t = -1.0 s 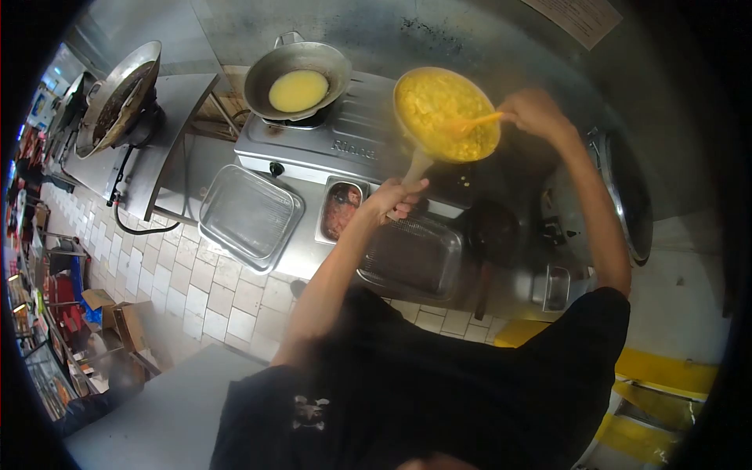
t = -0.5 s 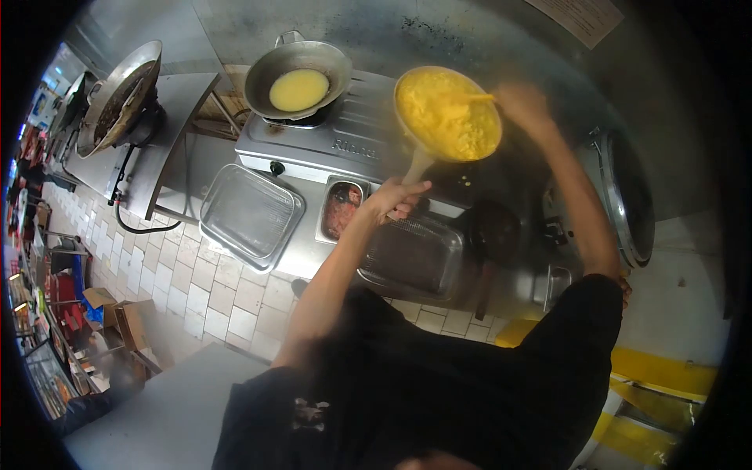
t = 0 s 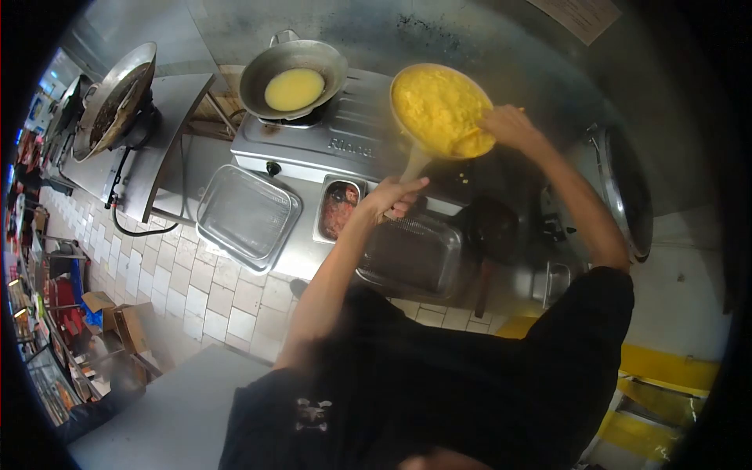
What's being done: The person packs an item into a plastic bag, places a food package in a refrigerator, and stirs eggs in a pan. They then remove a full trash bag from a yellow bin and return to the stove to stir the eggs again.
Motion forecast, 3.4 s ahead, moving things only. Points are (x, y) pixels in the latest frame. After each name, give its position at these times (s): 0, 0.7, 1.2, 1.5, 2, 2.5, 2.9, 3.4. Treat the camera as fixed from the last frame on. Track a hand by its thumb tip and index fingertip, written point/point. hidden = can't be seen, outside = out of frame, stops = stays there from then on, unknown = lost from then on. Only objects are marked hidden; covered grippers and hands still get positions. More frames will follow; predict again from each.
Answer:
yellow-orange spatula: (476, 128) (482, 109) (479, 101) (495, 131) (471, 87) (470, 105) (478, 120) (489, 125)
right hand: (487, 131)/(487, 126) (509, 107)/(509, 104) (501, 97)/(504, 96) (511, 123)/(511, 121) (492, 84)/(499, 81) (493, 106)/(496, 108) (496, 120)/(502, 118) (501, 115)/(501, 113)

